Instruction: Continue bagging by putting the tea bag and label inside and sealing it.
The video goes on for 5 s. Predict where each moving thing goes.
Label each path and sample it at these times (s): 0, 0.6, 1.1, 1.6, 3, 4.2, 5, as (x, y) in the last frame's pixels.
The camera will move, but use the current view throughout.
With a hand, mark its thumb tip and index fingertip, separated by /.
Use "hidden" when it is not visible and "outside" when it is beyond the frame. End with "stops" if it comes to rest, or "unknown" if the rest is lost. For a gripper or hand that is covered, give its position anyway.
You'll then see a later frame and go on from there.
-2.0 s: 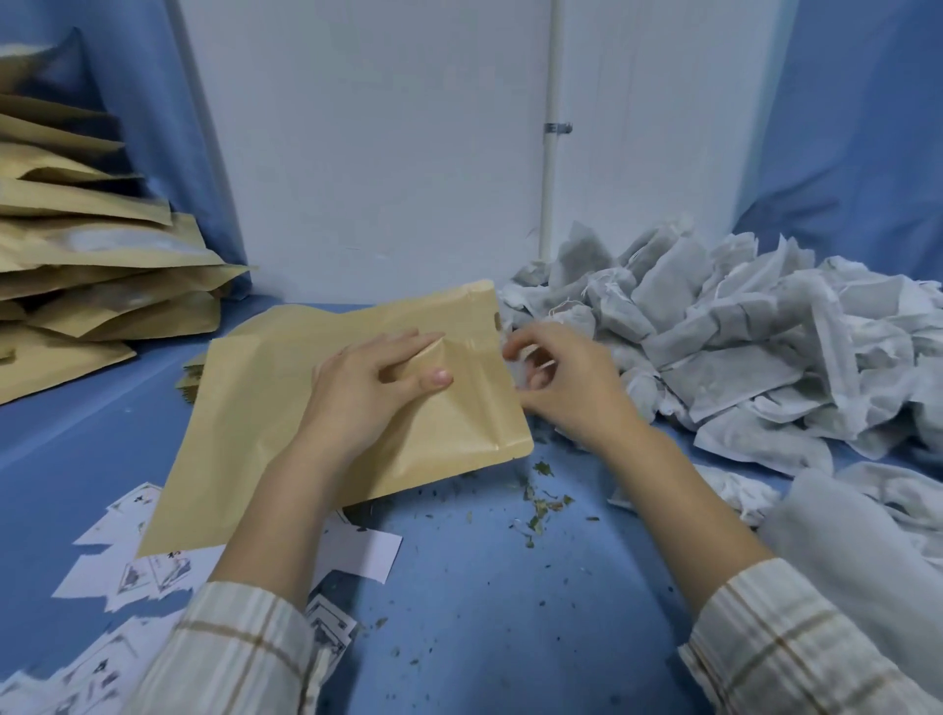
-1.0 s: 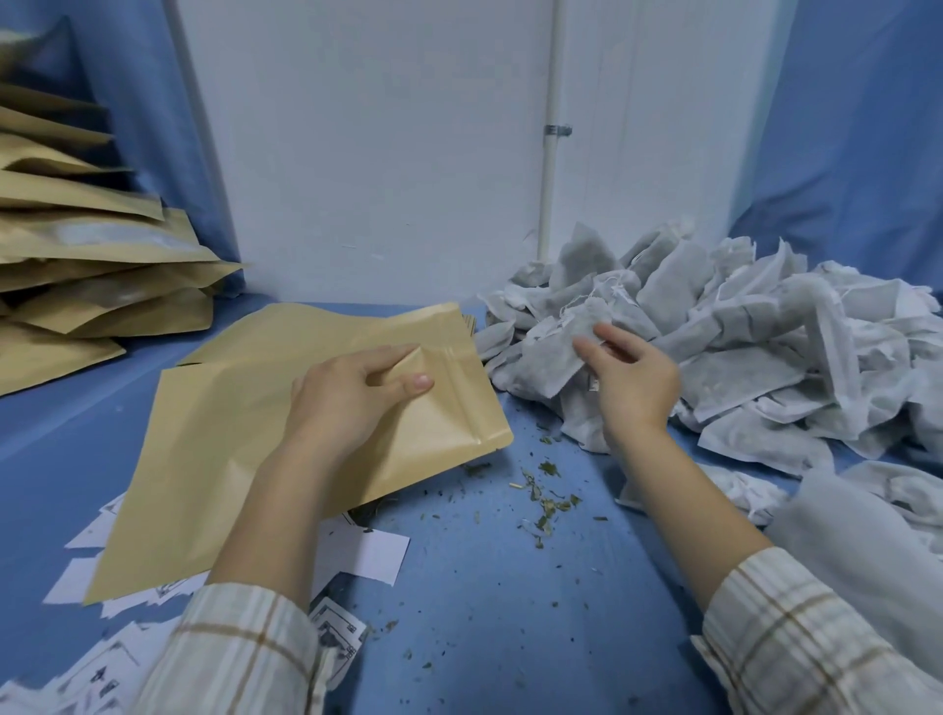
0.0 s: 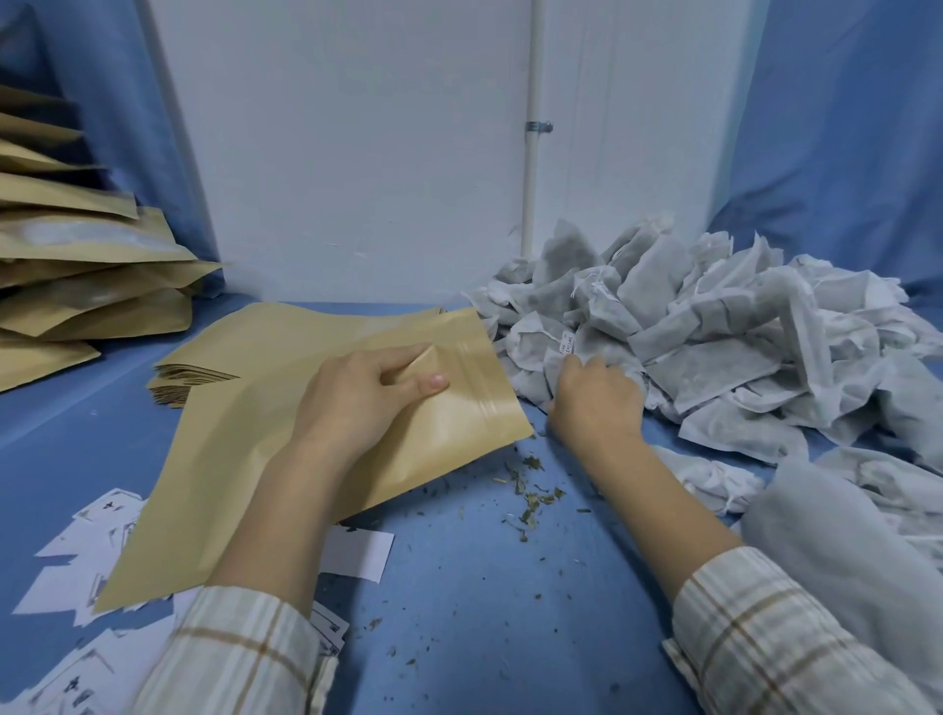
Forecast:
kraft paper pouch with window: (309, 442) (294, 444) (405, 424) (353, 431) (414, 421) (379, 412) (433, 404)
white tea bag: (597, 354) (565, 335) hidden hidden hidden hidden hidden
left hand: (444, 371)/(432, 341) (431, 361)/(421, 334) (507, 390)/(511, 354) (481, 366)/(471, 336) (523, 384)/(524, 352) (483, 366)/(480, 331) (529, 364)/(535, 317)
right hand: (566, 395)/(573, 373) (580, 319)/(569, 322) (524, 359)/(510, 361) (558, 377)/(599, 352) (539, 355)/(525, 355) (505, 381)/(494, 350) (535, 377)/(524, 386)

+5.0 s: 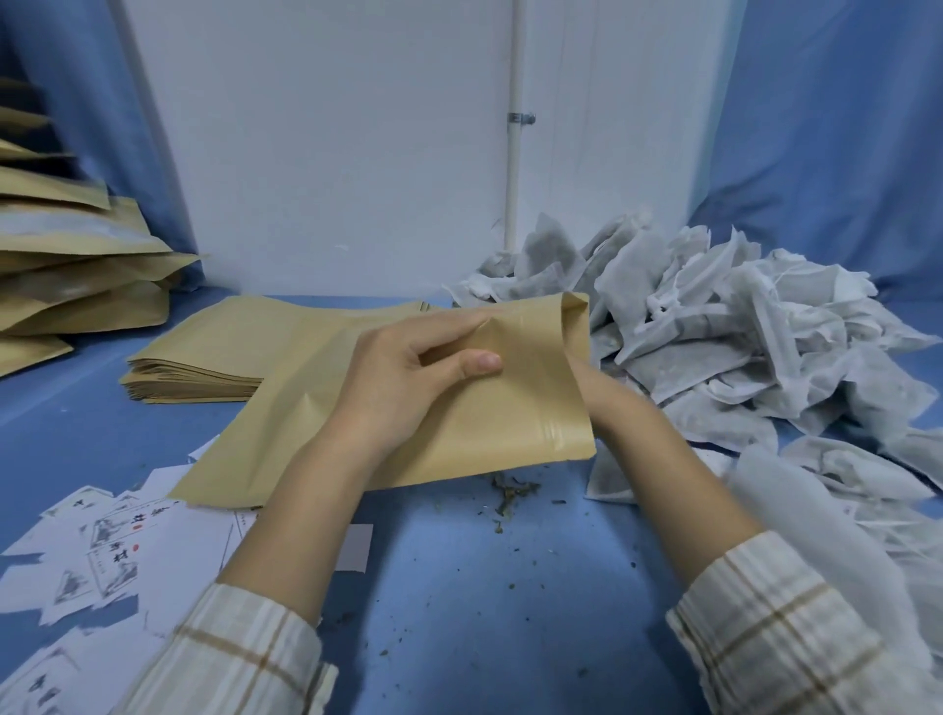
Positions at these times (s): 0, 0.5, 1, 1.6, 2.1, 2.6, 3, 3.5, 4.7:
kraft paper pouch with window: (405, 398) (130, 454) outside outside outside outside outside (15, 320) (261, 333)
white paper label: hidden hidden hidden (258, 558) (243, 581) (177, 551) hidden hidden hidden
left hand: (501, 358)/(507, 311) (369, 380)/(394, 291) outside (8, 507)/(31, 452) outside/(30, 464) outside/(36, 460) (21, 495)/(91, 407) (41, 428)/outside outside/(58, 74)

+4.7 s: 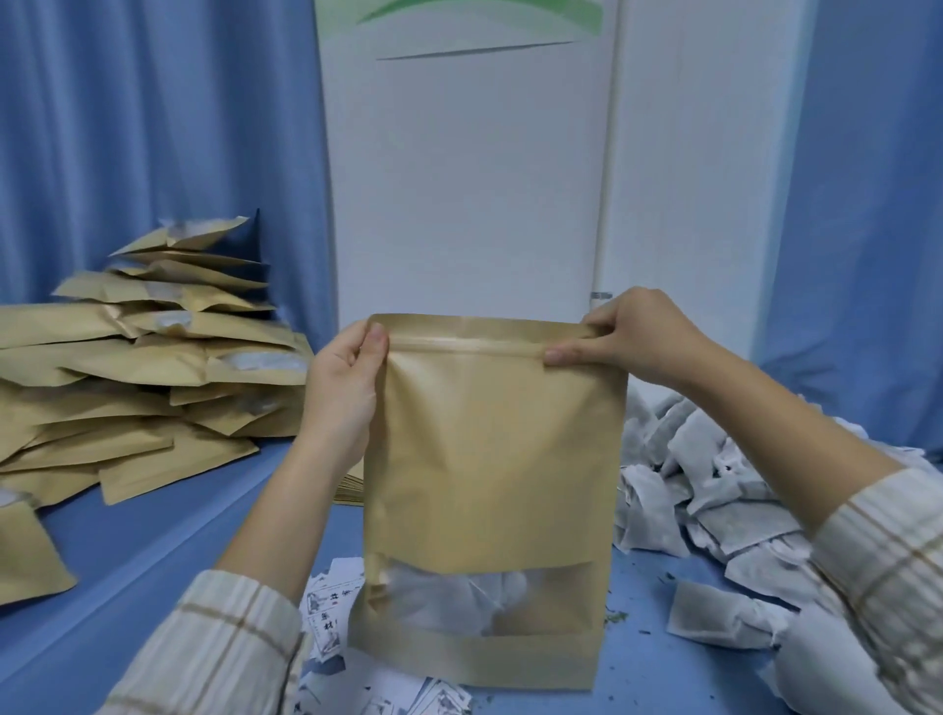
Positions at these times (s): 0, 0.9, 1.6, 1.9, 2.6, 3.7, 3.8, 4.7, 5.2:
kraft paper pouch with window: (489, 498) (540, 500) (543, 510) (538, 512) (532, 525) (546, 524) (549, 530) (511, 463) (248, 423)
left hand: (378, 325)/(399, 355) (491, 361)/(478, 360) (475, 352)/(458, 389) (458, 353)/(424, 402) (425, 353)/(418, 395) (438, 356)/(433, 396) (447, 352)/(441, 396) (442, 443)/(430, 453) (99, 485)/(187, 476)
right hand: (538, 359)/(625, 334) (491, 382)/(540, 369) (492, 368)/(523, 372) (466, 367)/(514, 368) (514, 392)/(585, 362) (569, 310)/(612, 367) (579, 309)/(627, 366) (566, 444)/(558, 447) (337, 421)/(336, 407)

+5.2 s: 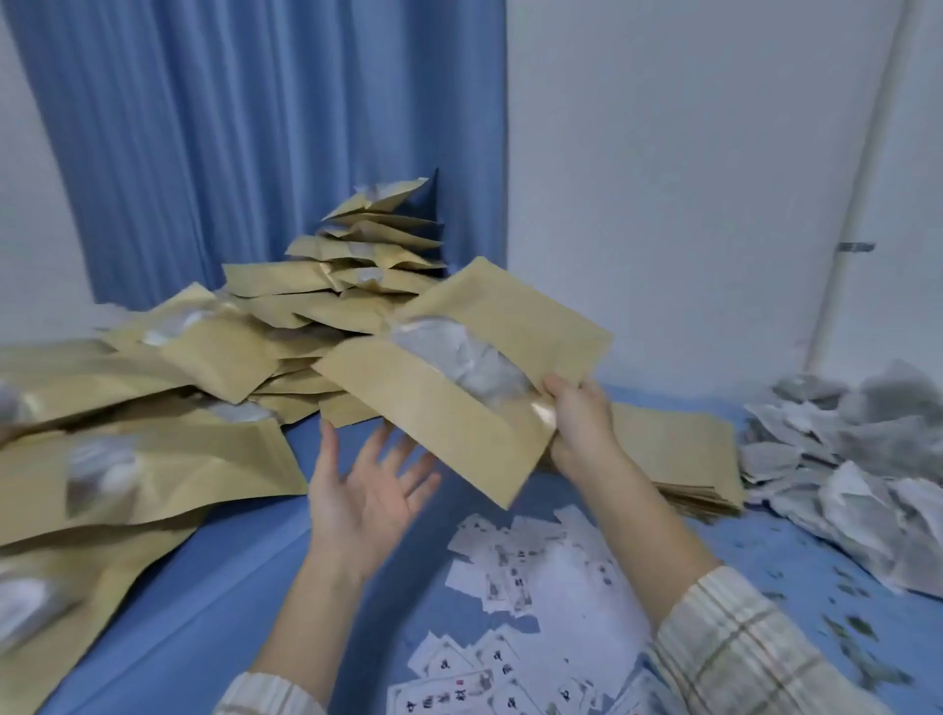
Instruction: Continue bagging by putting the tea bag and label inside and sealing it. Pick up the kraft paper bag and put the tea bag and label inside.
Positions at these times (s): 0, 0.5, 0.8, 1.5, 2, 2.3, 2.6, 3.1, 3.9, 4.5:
kraft paper pouch with window: (464, 372) (229, 407) stops
kraft paper pouch with window: (663, 442) (663, 442) (663, 442) (660, 420) (700, 413) (809, 399) (783, 401) (690, 362) (736, 469) hidden
left hand: (342, 414)/(405, 416) (389, 422)/(416, 420) (491, 427)/(507, 433) (571, 468)/(566, 471) (540, 421)/(549, 427) (582, 412)/(597, 421) (606, 417)/(614, 416) (592, 433)/(603, 455) (541, 436)/(615, 389) (684, 506)/(646, 501)
right hand: (534, 378)/(533, 364) (367, 388)/(369, 411) (502, 415)/(506, 407) (602, 500)/(597, 474) (583, 456)/(563, 443) (615, 438)/(592, 392) (637, 453)/(616, 435) (615, 493)/(611, 462) (675, 408)/(652, 403) (648, 542)/(642, 534)

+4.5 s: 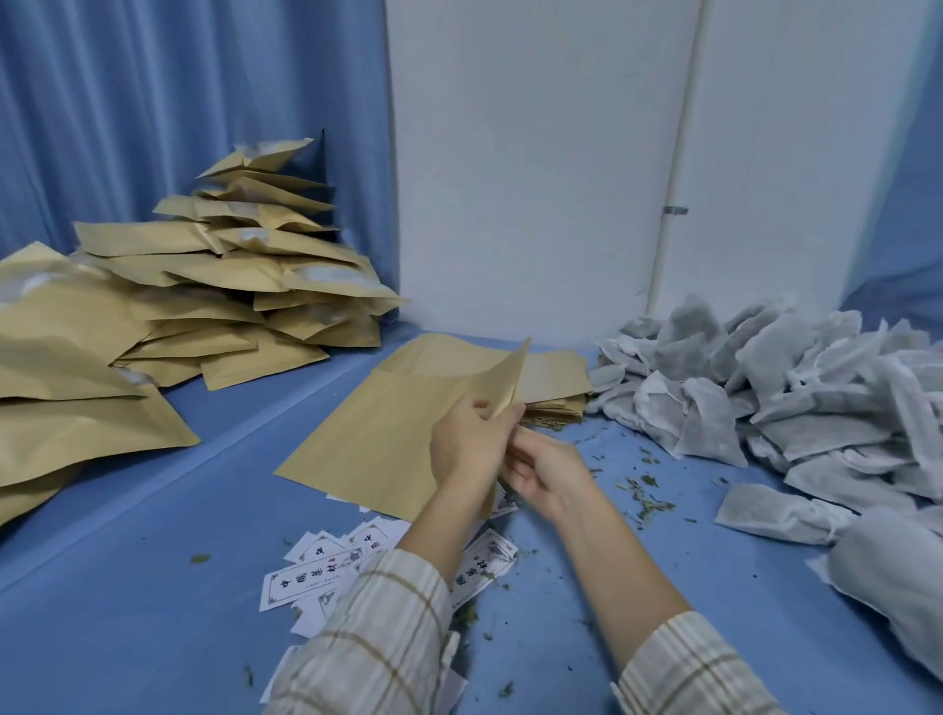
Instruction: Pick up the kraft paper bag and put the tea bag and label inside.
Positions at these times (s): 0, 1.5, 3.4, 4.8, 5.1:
kraft paper pouch with window: (405, 435) (439, 418) (519, 447) (540, 455) (519, 450)
left hand: (517, 397)/(494, 403) (517, 445)/(524, 462) (593, 432)/(600, 385) (627, 442)/(624, 396) (612, 434)/(606, 386)
right hand: (491, 430)/(485, 422) (536, 443)/(538, 440) (641, 431)/(632, 426) (627, 441)/(617, 426) (682, 452)/(691, 423)

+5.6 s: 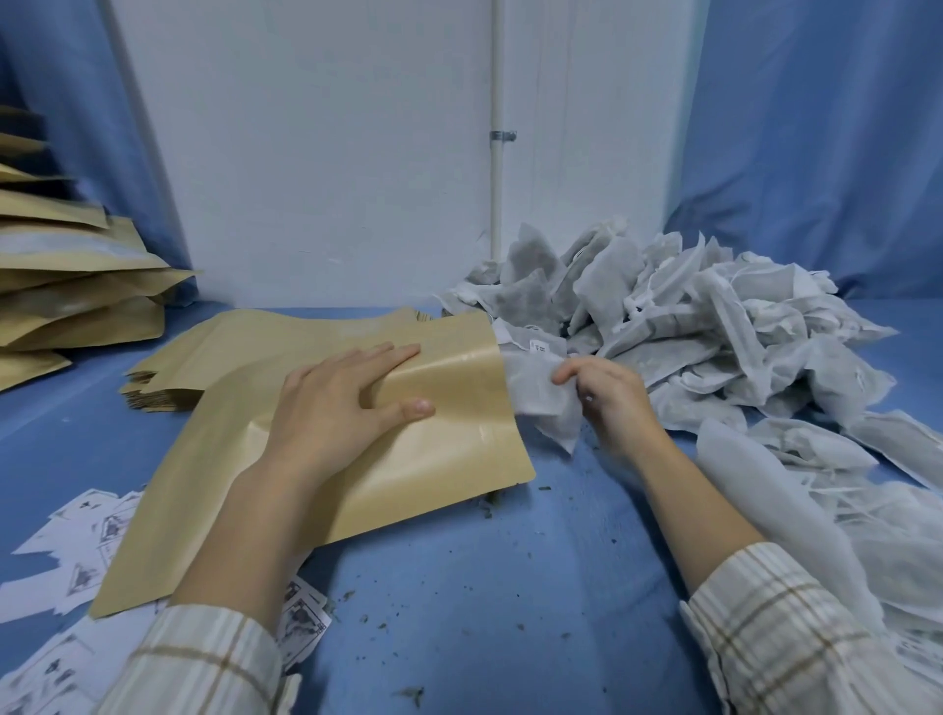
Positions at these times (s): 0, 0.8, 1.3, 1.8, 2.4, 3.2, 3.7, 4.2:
kraft paper pouch with window: (324, 450) (325, 430) (264, 438) (252, 442) (262, 454) (272, 426) (264, 412) (269, 423)
white tea bag: (542, 392) (534, 358) hidden hidden hidden hidden hidden hidden
white tea bag: hidden hidden hidden hidden (514, 368) (512, 362) (492, 351) hidden
left hand: (433, 397)/(422, 338) (438, 403)/(439, 344) (379, 415)/(373, 346) (374, 406)/(366, 339) (409, 390)/(382, 338) (415, 379)/(403, 340) (409, 372)/(392, 331) (412, 365)/(400, 330)
right hand: (572, 388)/(549, 381) (457, 383)/(430, 376) (498, 383)/(526, 324) (505, 346)/(539, 318) (403, 400)/(391, 364) (499, 396)/(512, 361) (522, 348)/(509, 336) (426, 377)/(411, 374)

